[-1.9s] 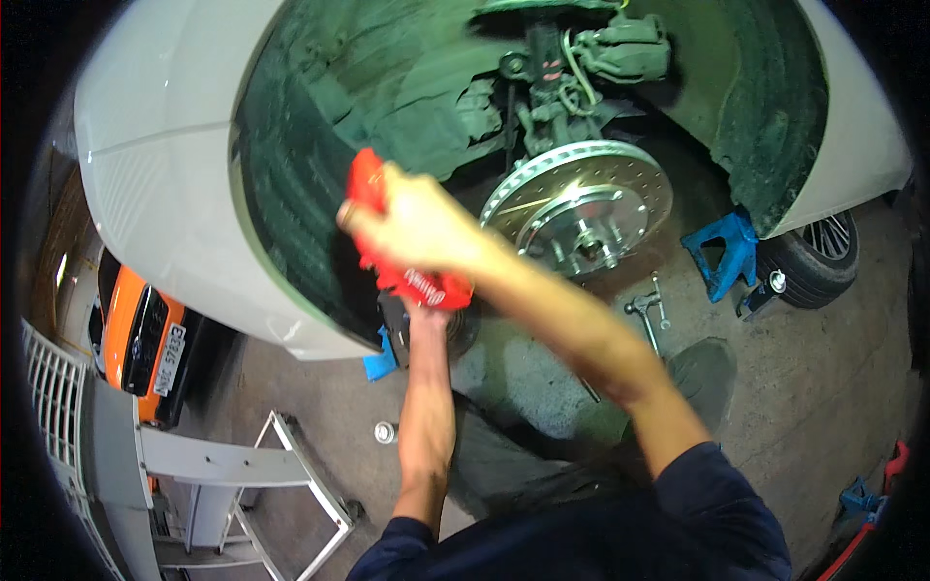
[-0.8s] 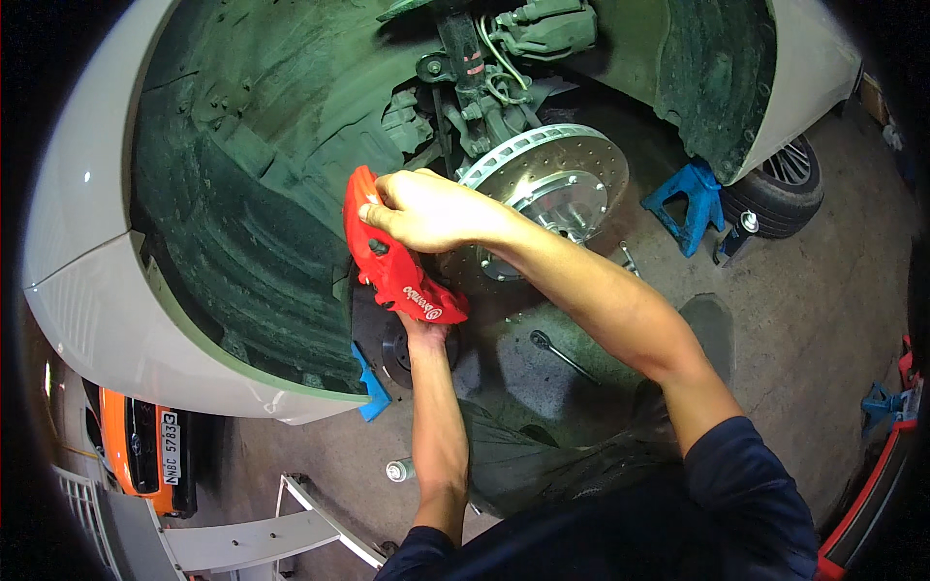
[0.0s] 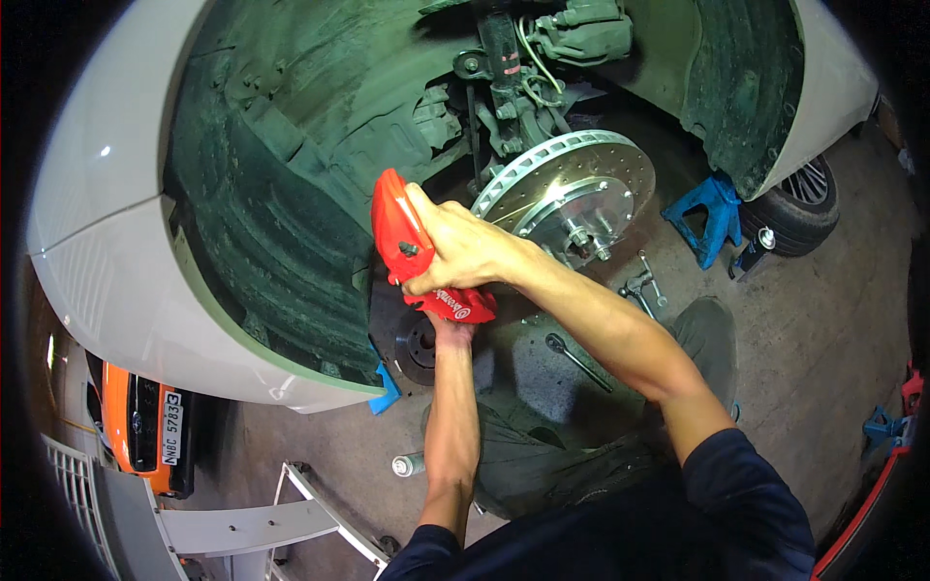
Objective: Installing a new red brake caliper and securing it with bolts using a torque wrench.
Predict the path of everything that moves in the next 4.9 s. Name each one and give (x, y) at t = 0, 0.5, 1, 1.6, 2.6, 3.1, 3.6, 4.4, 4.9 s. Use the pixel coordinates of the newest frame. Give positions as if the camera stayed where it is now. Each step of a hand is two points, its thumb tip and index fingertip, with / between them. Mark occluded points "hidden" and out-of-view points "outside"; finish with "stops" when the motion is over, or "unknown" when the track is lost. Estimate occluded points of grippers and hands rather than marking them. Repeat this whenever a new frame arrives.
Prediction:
left hand: (414, 274)/(440, 246) (407, 273)/(435, 246) (408, 271)/(439, 245) (411, 271)/(434, 252) (423, 274)/(448, 253) (427, 273)/(444, 254) (422, 281)/(443, 265) (425, 282)/(442, 266) (426, 276)/(450, 256)
right hand: (414, 289)/(413, 199) (395, 279)/(400, 215) (393, 258)/(394, 199) (404, 243)/(419, 208) (416, 215)/(418, 199) (432, 229)/(418, 179) (435, 225)/(410, 186) (432, 233)/(404, 192) (432, 237)/(410, 191)

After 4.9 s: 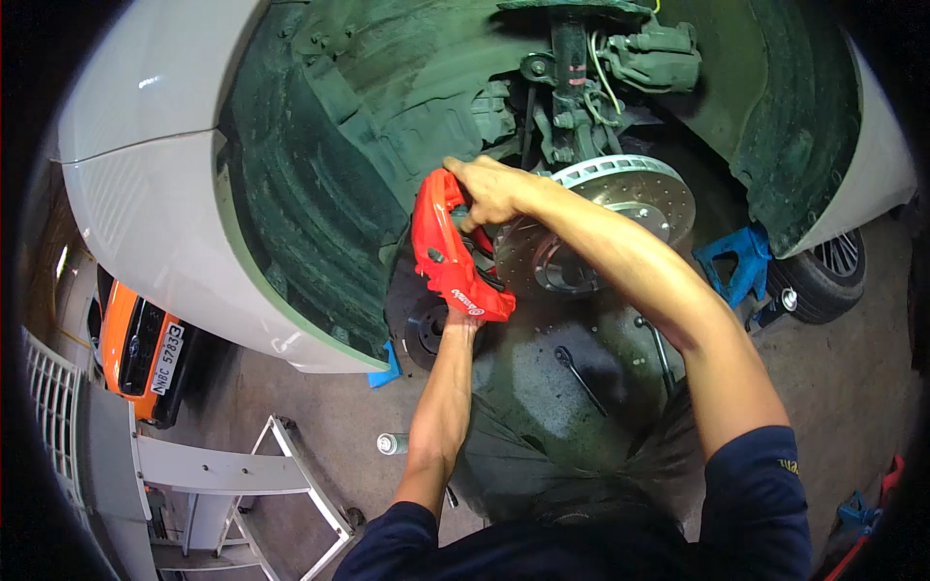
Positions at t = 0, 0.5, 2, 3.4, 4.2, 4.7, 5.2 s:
red Brembo brake caliper: (449, 256) (452, 256) (480, 388) (492, 421) (481, 403) (486, 410) (489, 412)
left hand: (453, 264)/(480, 249) (456, 271)/(477, 261) (468, 423)/(502, 412) (458, 454)/(421, 426) (447, 443)/(414, 426) (446, 451)/(414, 432) (390, 449)/(426, 441)
right hand: (468, 227)/(455, 177) (473, 228)/(462, 177) (493, 319)/(515, 260) (517, 376)/(484, 340) (515, 468)/(467, 437) (541, 480)/(551, 461) (528, 371)/(525, 355)

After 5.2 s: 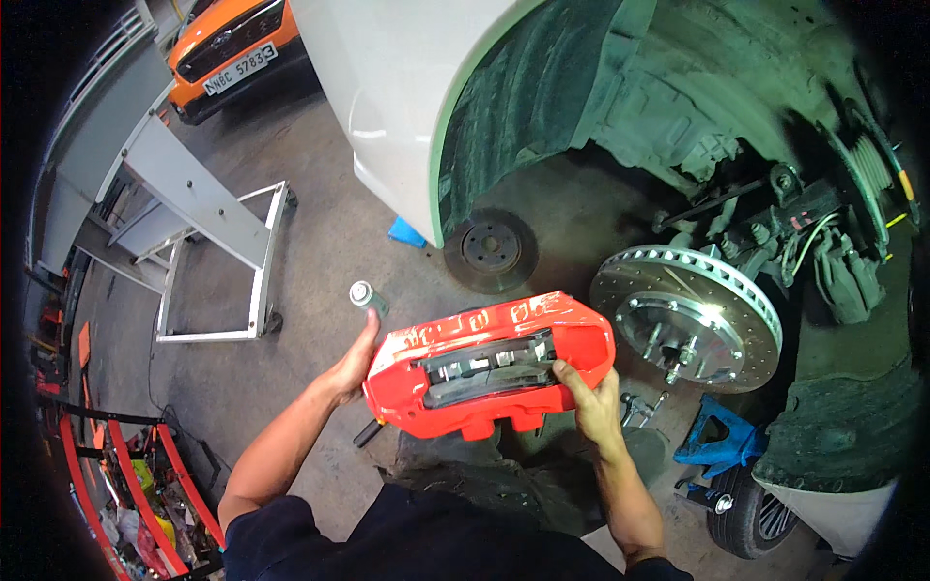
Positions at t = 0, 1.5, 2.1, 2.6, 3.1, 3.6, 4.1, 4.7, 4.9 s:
red Brembo brake caliper: (490, 366) (588, 214) (596, 231) (608, 246) (634, 269) (640, 272) (620, 258) (548, 215) (542, 219)
small red threadlocker tube: hidden hidden hidden hidden hidden hidden hidden (638, 480) (616, 476)
left hand: (378, 317)/(408, 333) (561, 219)/(582, 208) (565, 236)/(576, 220) (564, 245)/(585, 250) (572, 254)/(594, 260) (588, 246)/(610, 254) (581, 230)/(598, 240) (570, 190)/(584, 201) (571, 181)/(585, 193)
right hand: (556, 370)/(561, 352) (640, 172)/(630, 152) (656, 201)/(644, 174) (673, 229)/(658, 199) (691, 279)/(712, 234) (693, 290)/(726, 246) (683, 294)/(711, 252) (631, 466)/(634, 470) (609, 480)/(614, 489)

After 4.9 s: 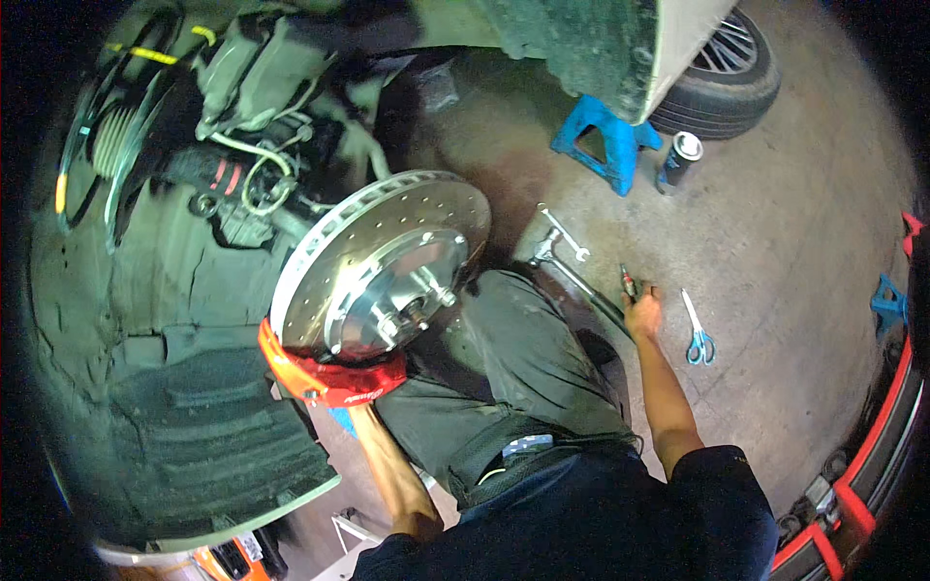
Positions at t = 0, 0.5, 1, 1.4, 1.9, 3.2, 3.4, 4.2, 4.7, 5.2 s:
red Brembo brake caliper: (328, 378) (342, 339) (346, 321) (351, 307) (331, 356) hidden hidden hidden (117, 515) (107, 455)
small red threadlocker tube: (628, 282) (610, 210) (315, 351) (329, 292) (285, 345) hidden hidden hidden (127, 551) (104, 478)
left hand: (294, 353)/(305, 334) (324, 348)/(335, 330) (335, 311)/(354, 293) (331, 294)/(344, 272) (321, 345)/(330, 326) unknown
right hand: (631, 290)/(645, 282) (602, 224)/(612, 217) (312, 374)/(316, 338) (312, 322)/(333, 282) (278, 378)/(296, 328) unknown

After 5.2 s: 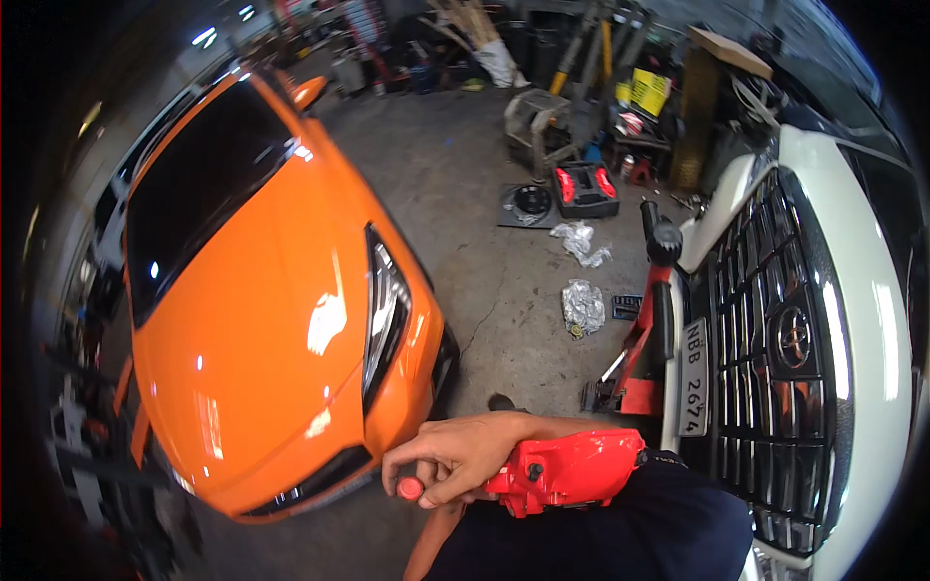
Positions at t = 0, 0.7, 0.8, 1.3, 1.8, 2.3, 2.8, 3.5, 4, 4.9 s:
red Brembo brake caliper: (564, 471) (561, 215) (555, 190) (564, 95) (626, 86) (651, 78) (675, 65) (667, 68) (636, 78) (632, 103)
small red threadlocker tube: (411, 489) (495, 178) (496, 162) (531, 103) (594, 89) (633, 91) (663, 81) (659, 85) (632, 98) (631, 114)
left hand: (499, 480)/(514, 451) (497, 213)/(523, 207) (496, 197)/(520, 190) (521, 146)/(534, 159) (477, 212)/(471, 218) (566, 158)/(560, 166) (591, 160)/(583, 165) (586, 163)/(580, 169) (551, 184)/(545, 190) (639, 188)/(639, 191)
right hand: (430, 501)/(403, 493) (510, 194)/(491, 173) (510, 177)/(492, 160) (543, 101)/(531, 104) (603, 86)/(592, 91) (639, 84)/(633, 93) (664, 73)/(664, 84) (660, 75)/(661, 87) (629, 88)/(638, 100) (626, 106)/(635, 118)

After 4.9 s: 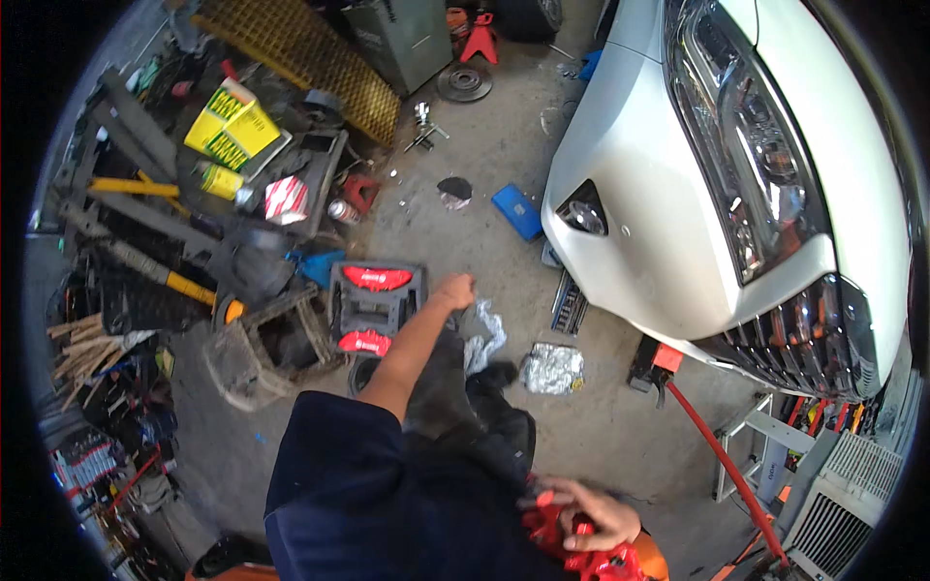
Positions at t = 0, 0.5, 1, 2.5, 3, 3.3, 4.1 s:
red Brembo brake caliper: (593, 552) (520, 388) (530, 406) outside outside (802, 547) (873, 413)
small red threadlocker tube: (543, 498) (511, 367) (517, 379) outside (770, 562) (799, 528) (872, 408)
caliper mounting bolts: hidden hidden (549, 251) hidden (638, 479) (664, 488) hidden
left hand: (472, 293)/(469, 287) (560, 264)/(566, 256) (550, 261)/(552, 256) (638, 432)/(628, 428) (643, 476)/(636, 482) (667, 485)/(663, 492) (774, 415)/(768, 423)
right hand: (564, 539)/(543, 479) (517, 400)/(518, 366) (519, 404)/(521, 374) outside (766, 577)/(772, 564) (797, 543)/(800, 530) (870, 413)/(872, 407)

